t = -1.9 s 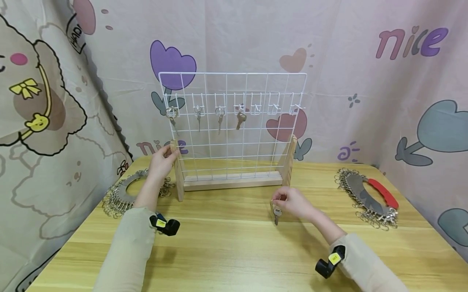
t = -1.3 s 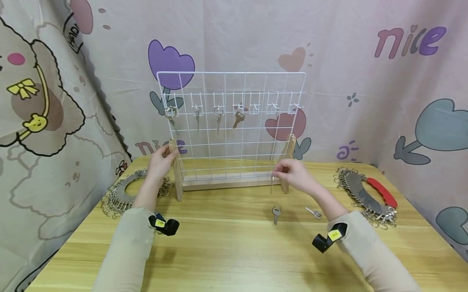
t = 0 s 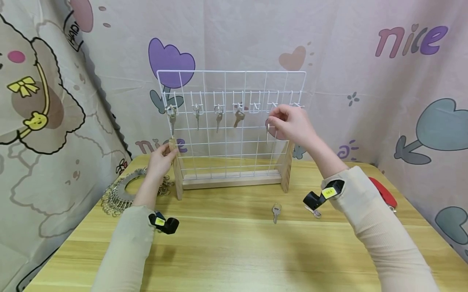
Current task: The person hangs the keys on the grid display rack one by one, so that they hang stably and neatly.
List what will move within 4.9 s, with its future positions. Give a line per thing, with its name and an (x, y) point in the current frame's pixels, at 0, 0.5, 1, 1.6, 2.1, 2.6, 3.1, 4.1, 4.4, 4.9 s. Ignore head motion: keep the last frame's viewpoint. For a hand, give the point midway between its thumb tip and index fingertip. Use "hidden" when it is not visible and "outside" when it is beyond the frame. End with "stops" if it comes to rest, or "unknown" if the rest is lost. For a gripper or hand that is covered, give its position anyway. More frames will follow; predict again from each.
small silver key on a ring: (268, 131) (261, 118) (258, 117) stops
right hand: (265, 119) (258, 109) (256, 108) (256, 110) (261, 120) (273, 142) (280, 172) (275, 207) stops

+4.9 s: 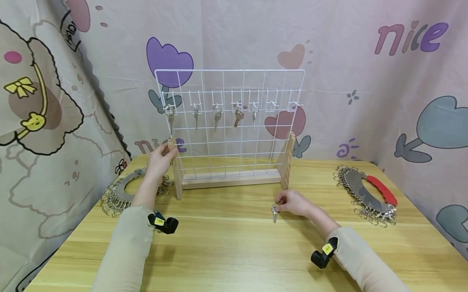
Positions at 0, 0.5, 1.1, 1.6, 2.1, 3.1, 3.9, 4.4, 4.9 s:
round-headed silver key on a ring: (275, 213) (277, 213) (282, 201) (284, 185) (285, 166) (279, 132) (277, 116) stops
right hand: (272, 208) (273, 207) (279, 195) (281, 178) (283, 158) (276, 118) (274, 104) stops

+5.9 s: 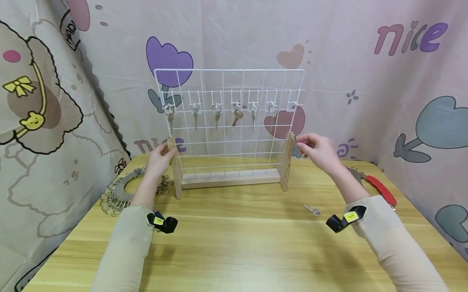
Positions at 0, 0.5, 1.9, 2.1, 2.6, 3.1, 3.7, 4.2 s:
silver key on a ring: (313, 211) (313, 211) (311, 210) (311, 210) (312, 207) (318, 183) (313, 148) (310, 125)
right hand: (294, 144) (307, 180) (312, 214) (313, 215) (316, 205) (315, 179) (312, 140) (308, 113)

